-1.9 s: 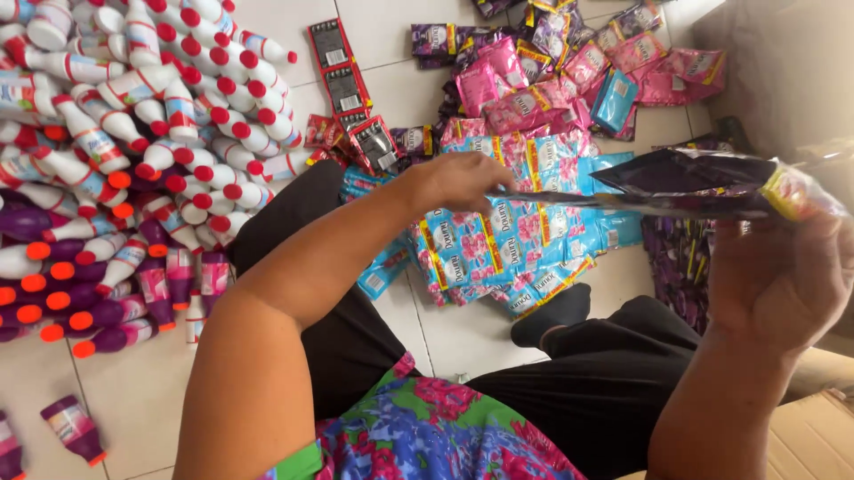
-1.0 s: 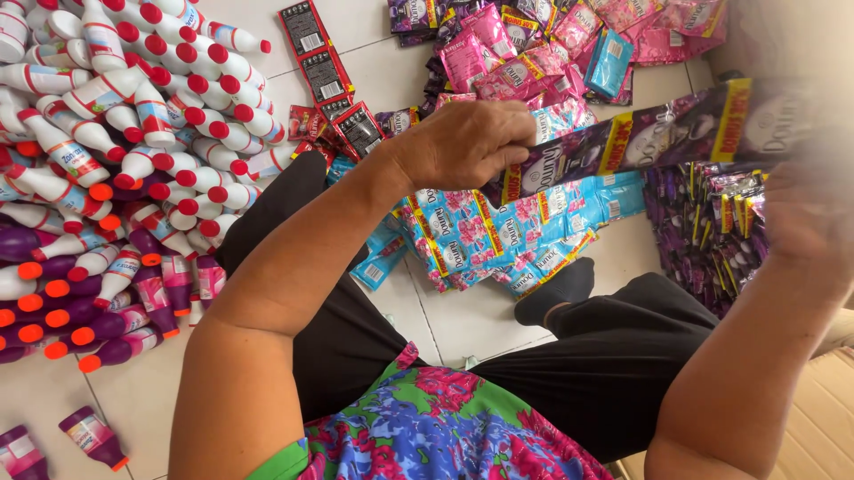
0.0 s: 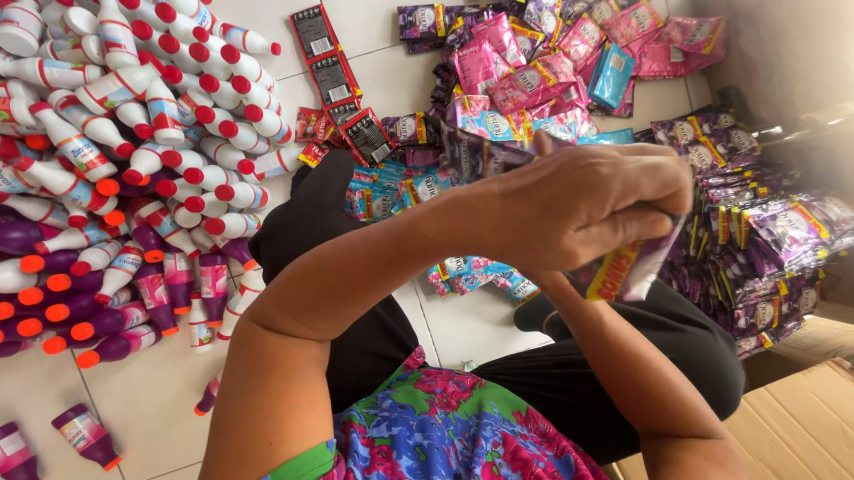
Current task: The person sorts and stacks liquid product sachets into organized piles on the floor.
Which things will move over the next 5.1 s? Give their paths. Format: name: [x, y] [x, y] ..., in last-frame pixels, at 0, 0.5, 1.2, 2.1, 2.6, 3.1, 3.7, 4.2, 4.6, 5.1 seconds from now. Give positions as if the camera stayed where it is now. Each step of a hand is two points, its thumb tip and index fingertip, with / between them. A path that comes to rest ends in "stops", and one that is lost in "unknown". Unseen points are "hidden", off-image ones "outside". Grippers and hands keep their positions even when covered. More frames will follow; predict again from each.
purple Downy sachet strip: [607, 247] [699, 232] [629, 176] [559, 186] [596, 185] [572, 191] [532, 170] [516, 194] [504, 214] [563, 184]
left hand: [665, 228]/[656, 213] [795, 182]/[790, 153] [529, 196]/[529, 180] [548, 143]/[546, 166] [541, 204]/[579, 161] [571, 196]/[586, 187] [539, 136]/[537, 121] [509, 165]/[507, 139] [467, 210]/[470, 191] [525, 206]/[529, 193]
right hand: [502, 226]/[513, 190] [671, 204]/[645, 151] [829, 161]/[735, 120] [636, 162]/[590, 154] [682, 150]/[641, 131] [620, 155]/[583, 149] [567, 178]/[512, 184] [564, 176]/[520, 180] [587, 173]/[550, 166] [649, 154]/[622, 138]

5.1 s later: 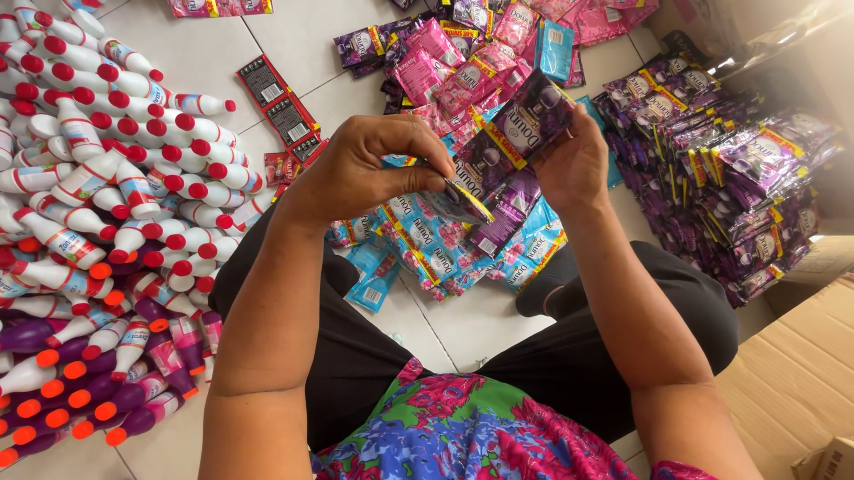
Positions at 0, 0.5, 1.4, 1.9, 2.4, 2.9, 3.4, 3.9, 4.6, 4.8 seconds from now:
purple Downy sachet strip: [496, 157] [507, 149] [488, 172] [487, 172] [481, 177] [484, 180] [477, 167] [431, 143] [380, 137] [363, 135]
left hand: [445, 188]/[444, 175] [462, 159]/[459, 144] [477, 145]/[466, 125] [484, 164]/[481, 126] [475, 147]/[469, 139] [487, 149]/[479, 134] [476, 130]/[476, 125] [398, 80]/[401, 81] [278, 68]/[292, 58] [243, 76]/[269, 72]
right hand: [583, 107]/[554, 99] [600, 101]/[559, 93] [511, 157]/[499, 149] [519, 151]/[505, 153] [507, 154]/[499, 144] [513, 150]/[520, 141] [501, 179]/[504, 130] [458, 210]/[448, 192] [459, 219]/[458, 215] [479, 187]/[473, 184]

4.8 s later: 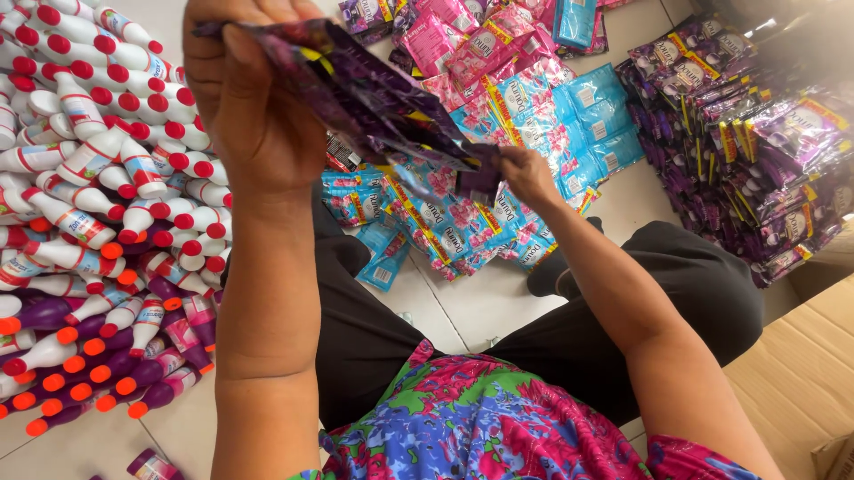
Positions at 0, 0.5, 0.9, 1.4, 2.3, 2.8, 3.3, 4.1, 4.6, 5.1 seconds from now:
purple Downy sachet strip: [374, 107] [434, 146] [494, 121] [495, 142] [478, 98] [600, 89] [681, 96] outside outside outside
left hand: [236, 40]/[265, 36] [332, 115]/[348, 114] [468, 123]/[467, 111] [499, 124]/[494, 106] [467, 63]/[458, 57] [517, 149]/[510, 140] [535, 173]/[517, 119] [744, 138]/[744, 70] [815, 195]/[816, 165] [795, 216]/[782, 204]
right hand: [496, 162]/[490, 159] [579, 78]/[571, 68] [593, 67]/[583, 42] [536, 106]/[531, 91] [505, 152]/[410, 189] [657, 91]/[567, 59] [712, 79]/[678, 58] outside outside outside

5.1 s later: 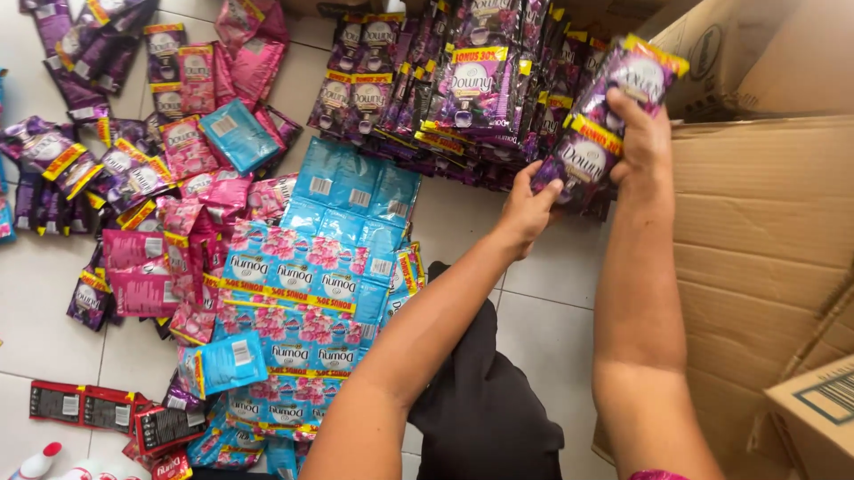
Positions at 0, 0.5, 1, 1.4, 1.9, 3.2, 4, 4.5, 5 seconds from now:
purple Downy sachet strip: [607, 127] [584, 100] [593, 110] [494, 224] hidden hidden hidden hidden hidden
purple Downy sachet strip: [96, 287] [96, 287] [96, 287] [96, 287] [96, 287] [22, 350] [7, 400] [81, 369] [142, 351]
left hand: [559, 182]/[545, 164] [553, 185]/[538, 180] [517, 191]/[515, 184] [383, 221]/[396, 213] [51, 401]/[46, 396] outside outside outside outside
right hand: [613, 90]/[621, 76] [574, 82]/[612, 61] [591, 109]/[621, 85] [392, 240]/[384, 236] [54, 449]/[55, 438] [17, 466]/[30, 474] outside outside outside

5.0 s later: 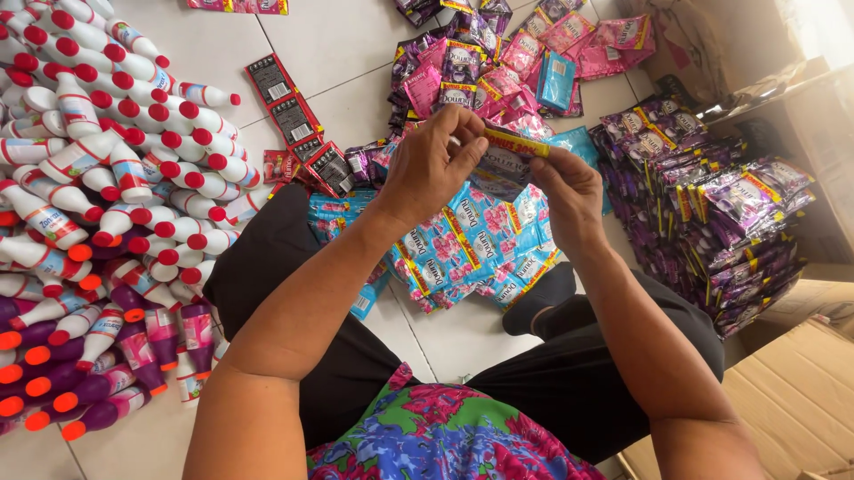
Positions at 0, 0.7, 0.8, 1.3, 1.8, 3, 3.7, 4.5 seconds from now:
purple Downy sachet strip: [480, 144] [482, 144] [482, 145] [477, 149] [473, 156] [527, 204] [523, 187] [481, 183]
left hand: [485, 138]/[475, 132] [505, 151]/[495, 136] [504, 151]/[496, 136] [493, 147]/[490, 140] [523, 216]/[522, 211] [524, 369]/[521, 359] [527, 304]/[526, 292] [482, 165]/[480, 158]
right hand: [538, 164]/[533, 152] [547, 167]/[543, 155] [547, 167]/[542, 155] [550, 162]/[527, 162] [537, 161]/[478, 183] [598, 112]/[565, 110] [590, 126]/[599, 126] [508, 226]/[500, 214]

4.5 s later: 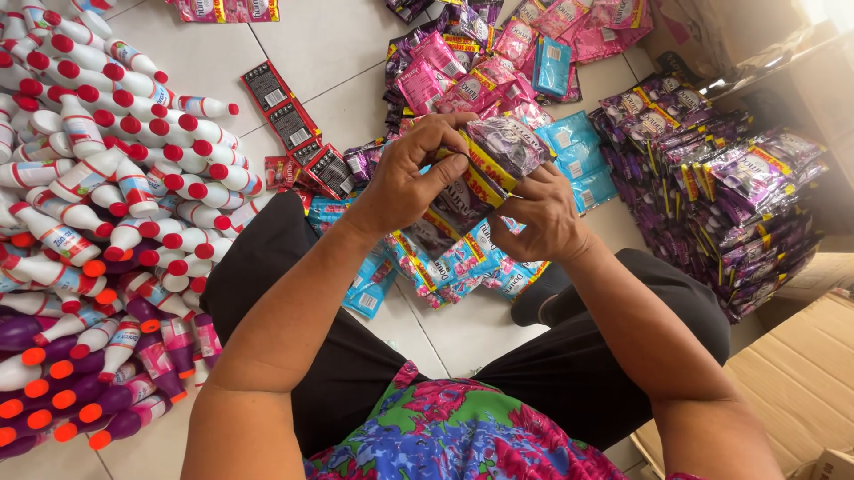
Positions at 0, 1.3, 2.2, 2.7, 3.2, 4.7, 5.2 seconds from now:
purple Downy sachet strip: [478, 176] [463, 166] [541, 154] [613, 142] outside [821, 234] hidden
left hand: [464, 160]/[461, 153] [448, 126]/[448, 126] [508, 192]/[504, 127] [571, 190]/[572, 126] [806, 218]/[842, 166] [583, 214]/[585, 211] [340, 151]/[341, 142]
right hand: [498, 218]/[489, 208] [460, 207]/[467, 154] [557, 152]/[521, 143] [618, 133]/[617, 118] outside [683, 217]/[681, 210] [519, 165]/[512, 159]

